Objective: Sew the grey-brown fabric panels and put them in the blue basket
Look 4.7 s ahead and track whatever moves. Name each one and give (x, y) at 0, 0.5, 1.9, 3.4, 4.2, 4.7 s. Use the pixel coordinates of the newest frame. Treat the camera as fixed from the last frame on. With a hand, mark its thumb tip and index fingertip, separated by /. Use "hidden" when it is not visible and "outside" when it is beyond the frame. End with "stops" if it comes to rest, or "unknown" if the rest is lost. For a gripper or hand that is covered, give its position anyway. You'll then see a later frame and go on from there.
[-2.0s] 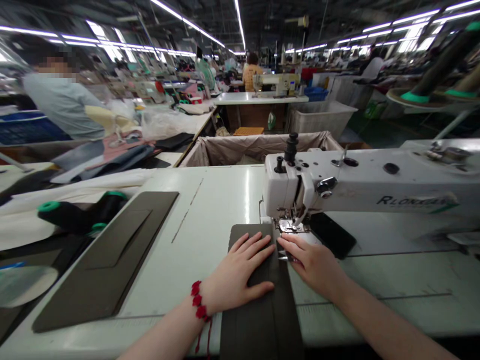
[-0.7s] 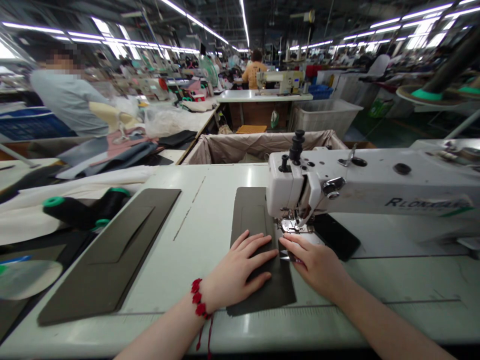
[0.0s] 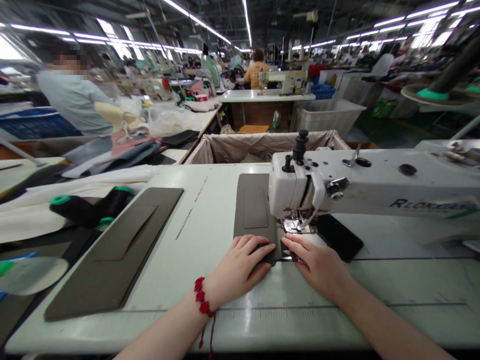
grey-brown fabric panel: (257, 214) (254, 200) (254, 196) (230, 321) (241, 328) (247, 333)
thread snips: (291, 256) (292, 256) (295, 257) outside (339, 353) (355, 351)
left hand: (268, 266)/(278, 247) (268, 258)/(274, 237) unknown
right hand: (300, 257)/(283, 240) (300, 258)/(283, 242) (301, 259)/(284, 242) outside outside outside

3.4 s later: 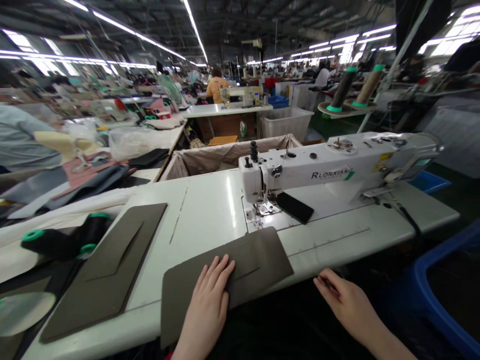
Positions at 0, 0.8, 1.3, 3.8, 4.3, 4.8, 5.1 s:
grey-brown fabric panel: (227, 279) (233, 278) (237, 274) hidden hidden (126, 253) (126, 253)
grey-brown fabric panel: hidden hidden hidden outside outside (334, 302) (234, 270)
thread snips: (327, 285) (302, 278) (311, 273) outside outside (403, 283) (272, 239)
left hand: (223, 288)/(235, 264) (293, 272)/(294, 273) (289, 276)/(292, 281) unknown
right hand: (320, 286)/(320, 288) (306, 286)/(307, 292) (313, 279)/(312, 283) outside outside (382, 284)/(385, 284) (273, 245)/(268, 242)

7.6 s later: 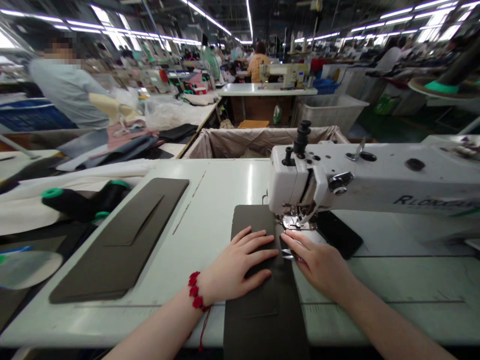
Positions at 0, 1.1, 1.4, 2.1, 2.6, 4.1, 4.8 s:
grey-brown fabric panel: (261, 278) (256, 219) (255, 210) (253, 192) (252, 191) (247, 200) (245, 303)
thread snips: (291, 255) (292, 255) (292, 254) (296, 256) (295, 255) (279, 279) outside
left hand: (268, 272)/(281, 254) (266, 260)/(276, 246) (265, 259)/(276, 244) (267, 254)/(273, 227) (268, 254)/(272, 226) (263, 244)/(254, 215) (274, 318)/(289, 285)
right hand: (301, 255)/(282, 235) (301, 256)/(283, 237) (301, 257)/(284, 237) (300, 256)/(283, 238) (301, 257)/(283, 239) (282, 288)/(272, 265) outside

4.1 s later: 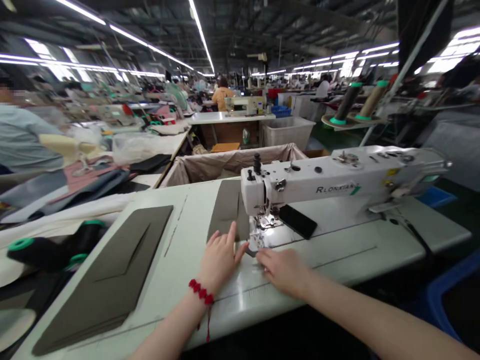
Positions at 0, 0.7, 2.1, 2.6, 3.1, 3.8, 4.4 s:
grey-brown fabric panel: (228, 212) (233, 282) (236, 278) (238, 275) (240, 272) stops
thread snips: (262, 266) (351, 305) (326, 310) (317, 297) (325, 300) (317, 299) (334, 305)
left hand: (246, 243)/(236, 223) (261, 295)/(268, 266) (251, 282)/(246, 253) unknown
right hand: (264, 272)/(255, 258) (342, 303)/(342, 305) (323, 314)/(327, 327) (318, 299)/(320, 312) (322, 306)/(320, 301) (314, 304)/(320, 318) (332, 311)/(328, 290)

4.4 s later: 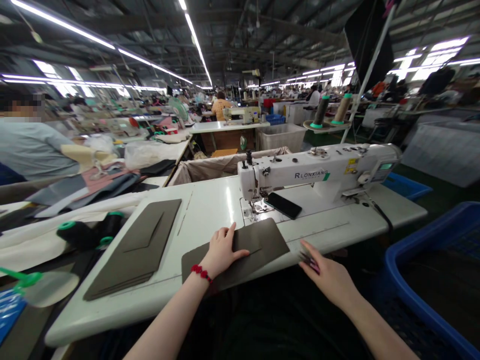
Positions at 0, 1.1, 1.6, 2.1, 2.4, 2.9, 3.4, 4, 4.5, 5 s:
grey-brown fabric panel: (236, 254) hidden hidden (141, 242) stops
grey-brown fabric panel: hidden (453, 294) outside (316, 269) (251, 275) (236, 259) (243, 250) (243, 249) (242, 248) (242, 242)
thread snips: (309, 261) outside outside (368, 281) (291, 277) (261, 227) stops
right hand: (307, 264)/(305, 252) (473, 283)/outside outside (348, 280)/(351, 281) (281, 273)/(287, 281) (265, 226)/(253, 218) stops

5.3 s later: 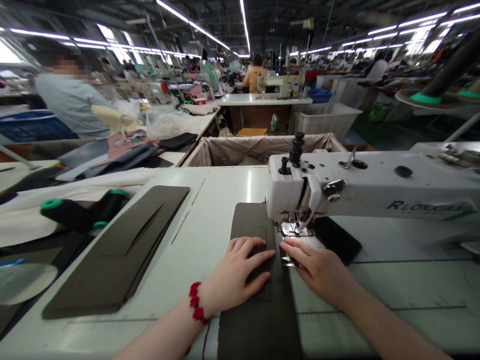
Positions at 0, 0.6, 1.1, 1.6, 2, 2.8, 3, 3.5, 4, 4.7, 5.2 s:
grey-brown fabric panel: (257, 270) (257, 246) (255, 221) (253, 205) (252, 199) (253, 198) (253, 199) (253, 201) (230, 269) (232, 328) (230, 327)
thread snips: (291, 261) (292, 262) (291, 262) (292, 261) (296, 261) (295, 261) (295, 261) (295, 263) (318, 290) outside outside
left hand: (267, 274)/(276, 252) (265, 270)/(277, 252) (264, 268)/(277, 251) (266, 266)/(274, 244) (268, 264)/(272, 235) (269, 264)/(272, 235) unknown
right hand: (301, 263)/(283, 246) (302, 263)/(282, 245) (302, 263)/(283, 245) (301, 263)/(283, 246) (302, 263)/(283, 247) (303, 264)/(284, 247) (302, 263)/(283, 247) (302, 262)/(283, 246) (326, 298)/(308, 271) outside outside

